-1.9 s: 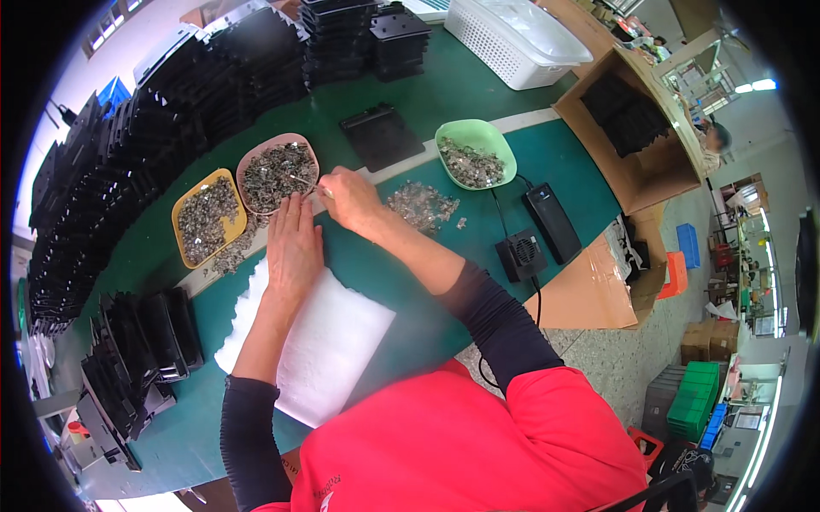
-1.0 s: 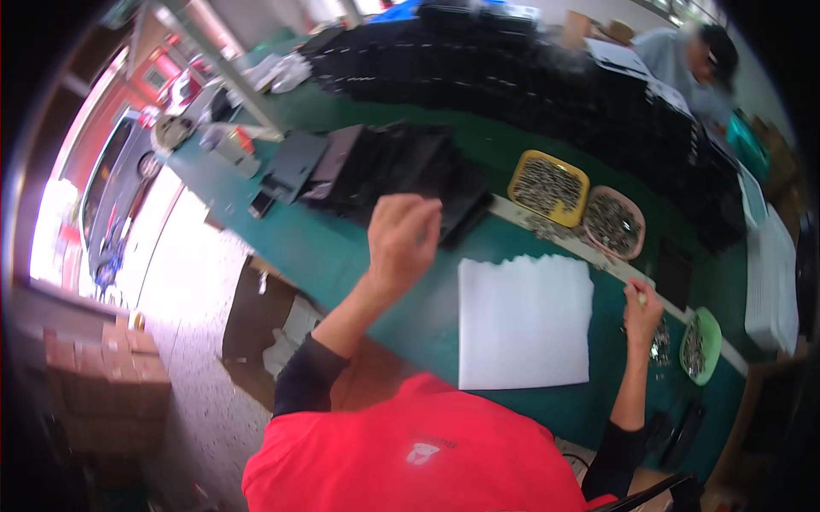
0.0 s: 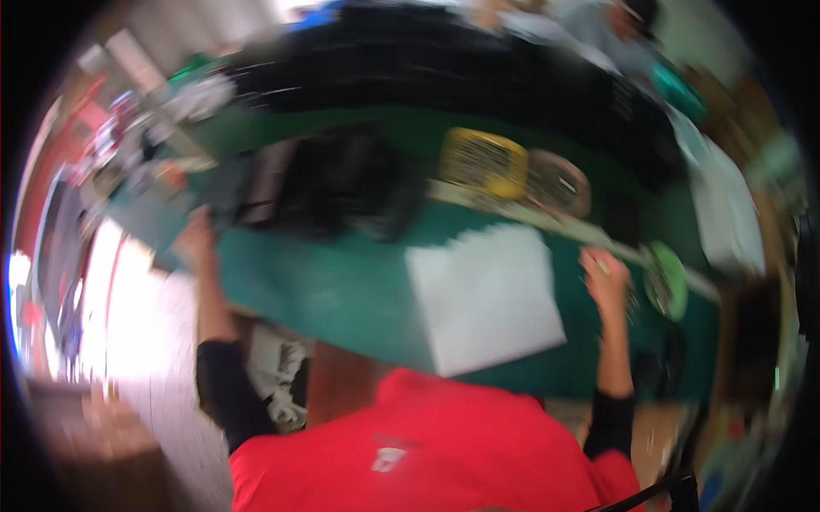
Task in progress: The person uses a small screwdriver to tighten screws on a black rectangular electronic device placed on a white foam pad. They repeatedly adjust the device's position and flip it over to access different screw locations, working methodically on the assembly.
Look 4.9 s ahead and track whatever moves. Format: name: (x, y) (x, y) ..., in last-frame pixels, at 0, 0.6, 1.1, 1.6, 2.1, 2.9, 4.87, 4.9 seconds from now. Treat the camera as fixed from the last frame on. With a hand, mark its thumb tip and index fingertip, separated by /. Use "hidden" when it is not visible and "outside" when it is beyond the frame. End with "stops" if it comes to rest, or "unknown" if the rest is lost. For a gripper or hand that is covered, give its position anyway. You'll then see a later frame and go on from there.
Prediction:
small screwdriver with yellowish handle: (600, 265) (613, 289) (593, 269) (567, 294) (547, 305) (558, 293) (528, 274) (529, 275)
black rectangular plastic panel: (225, 192) (464, 324) (514, 315) (506, 320) (510, 327) stops
small metal clip: hidden hidden hidden (546, 291) (528, 302) (534, 297) hidden hidden
left hand: (204, 226)/(201, 215) (455, 271)/(461, 265) (534, 281)/(536, 272) (515, 292)/(516, 277) (518, 295)/(515, 284) (515, 293)/(514, 283) (504, 296)/(497, 286) (504, 296)/(497, 286)
right hand: (584, 255)/(581, 253) (605, 287)/(606, 284) (592, 275)/(594, 274) (548, 300)/(549, 296) (541, 300)/(544, 294) (543, 295)/(544, 290) (524, 292)/(527, 291) (523, 291)/(527, 290)

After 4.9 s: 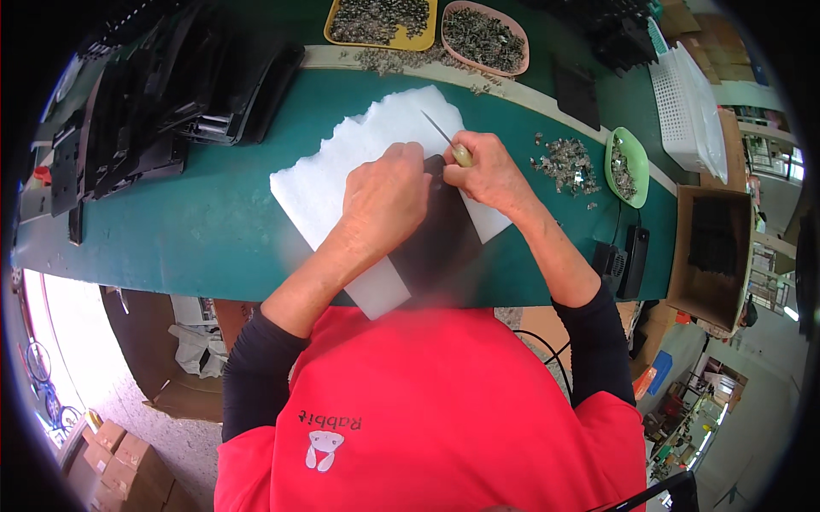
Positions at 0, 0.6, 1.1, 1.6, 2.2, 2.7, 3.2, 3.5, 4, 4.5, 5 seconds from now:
small screwdriver with yellowish handle: (454, 147) (467, 138) (462, 142) (455, 178) (445, 177) (444, 179) (441, 170) stops
left hand: (422, 178)/(411, 166) (423, 176)/(410, 165) (420, 173)/(405, 163) (408, 176)/(386, 170) (411, 176)/(389, 170) (417, 169)/(395, 165) (409, 169)/(386, 165) (411, 170)/(387, 168) stops
right hand: (448, 169)/(454, 167) (453, 171)/(454, 165) (449, 159)/(451, 153) (473, 195)/(448, 164) (469, 202)/(444, 165) (456, 204)/(438, 161) (458, 189)/(441, 169) (456, 187)/(435, 158) (454, 196)/(428, 153) (450, 200)/(440, 160) (451, 197)/(440, 165)

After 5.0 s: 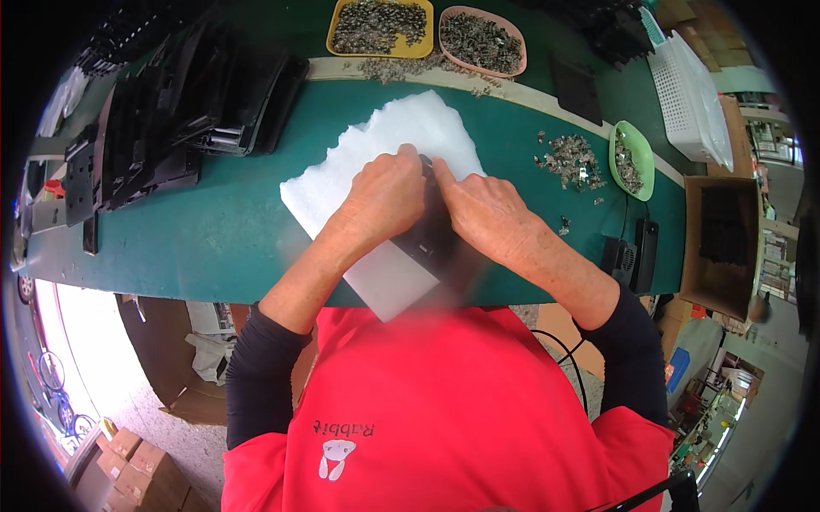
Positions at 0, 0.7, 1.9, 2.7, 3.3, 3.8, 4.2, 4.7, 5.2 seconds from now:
black rectangular plastic panel: (434, 221) (432, 221) (436, 222) (439, 204) stops
left hand: (418, 181)/(400, 175) (416, 179)/(400, 170) (419, 179)/(402, 166) (413, 177)/(392, 172) (417, 175)/(395, 172) (428, 174)/(398, 179) (431, 171)/(399, 178) (420, 178)/(395, 175) (416, 177)/(394, 161)
right hand: (458, 198)/(447, 167) (463, 191)/(445, 164) (471, 192)/(451, 168) (449, 199)/(433, 164) (448, 198)/(428, 162) (439, 197)/(438, 178) (441, 196)/(433, 177) (474, 207)/(455, 174) (458, 206)/(440, 177)

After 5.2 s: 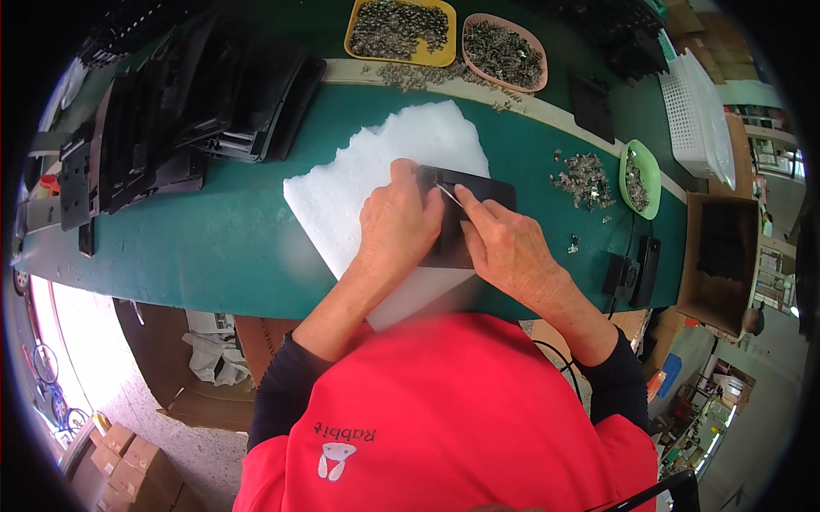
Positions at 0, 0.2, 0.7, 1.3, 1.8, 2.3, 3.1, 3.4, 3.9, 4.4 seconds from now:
small screwdriver with yellowish handle: (460, 204) (462, 193) (456, 190) (457, 188) (457, 187) (455, 184) (445, 186) (436, 183) (520, 127) (528, 110)
black rectangular plastic panel: (457, 219) (457, 220) (457, 220) (457, 217) (460, 219) (457, 215) (455, 218) (452, 215) (431, 228) (436, 225)
white foam pad: (392, 211) (392, 211) (392, 211) (392, 211) (392, 211) (392, 211) (392, 211) (392, 211) (382, 231) (380, 227)
left hand: (433, 192)/(410, 173) (430, 191)/(408, 168) (429, 190)/(409, 169) (430, 191)/(412, 171) (435, 197)/(418, 175) (430, 187)/(409, 169) (435, 193)/(412, 182) (437, 187)/(406, 179) (445, 186)/(466, 164) (461, 167)/(466, 139)
right hand: (474, 224)/(457, 193) (483, 220)/(469, 181) (480, 227)/(462, 181) (477, 224)/(472, 192) (485, 215)/(468, 186) (480, 210)/(464, 178) (462, 211)/(457, 193) (449, 208)/(452, 198) (512, 125)/(510, 119) (502, 108)/(495, 109)

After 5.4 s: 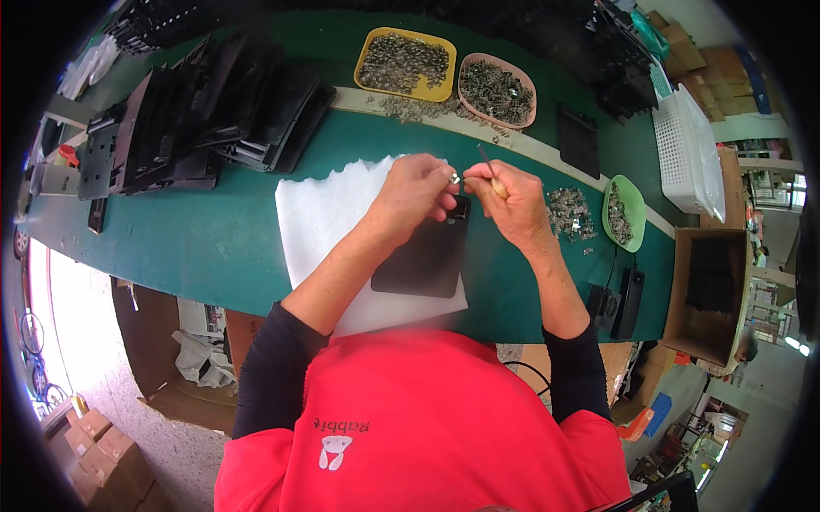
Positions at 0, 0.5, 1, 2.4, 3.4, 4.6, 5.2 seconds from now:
small screwdriver with yellowish handle: (495, 179) (480, 194) (498, 162) (473, 173) (441, 226) (440, 207) (428, 204)
black rectangular plastic panel: (422, 246) (422, 246) (422, 246) (408, 231) (393, 224) (382, 229) (385, 230)
small metal clip: (455, 179) (455, 180) (464, 164) (449, 178) hidden hidden hidden
left hand: (449, 170)/(454, 180) (454, 182)/(452, 189) (449, 162)/(451, 166) (402, 192)/(406, 183) (409, 177)/(396, 180) (366, 188)/(346, 190) (376, 191)/(350, 191)
right hand: (469, 182)/(471, 174) (471, 183)/(466, 172) (475, 159)/(470, 159) (456, 178)/(457, 171) (458, 223)/(460, 223) (457, 229)/(441, 204) (452, 229)/(428, 199)

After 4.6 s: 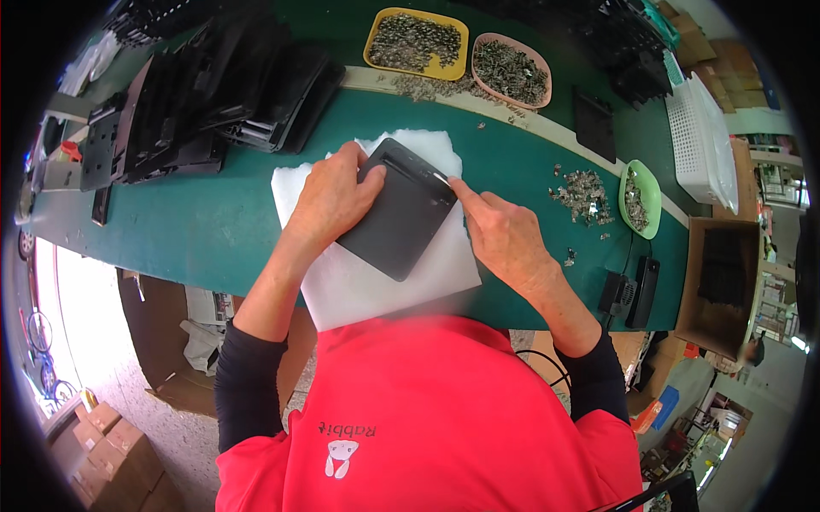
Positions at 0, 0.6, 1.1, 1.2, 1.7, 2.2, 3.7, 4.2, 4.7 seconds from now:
small screwdriver with yellowish handle: (455, 188) (443, 185) (452, 184) (450, 182) (473, 174) (460, 83) (435, 174) (425, 183) (435, 143)
black rectangular plastic panel: (396, 210) (398, 212) (399, 211) (399, 210) (401, 210) (417, 224) (407, 220) stops
left hand: (379, 168)/(357, 171) (389, 171)/(362, 172) (391, 173)/(370, 167) (392, 172)/(370, 166) (389, 175)/(368, 166) (410, 194)/(391, 175) (400, 185)/(420, 173) stops
right hand: (473, 211)/(457, 185) (467, 211)/(443, 179) (462, 205)/(444, 180) (457, 199)/(446, 186) (466, 174)/(459, 169) (450, 82)/(451, 78) (446, 170)/(447, 163) (442, 173)/(446, 169) (433, 176)/(442, 163)

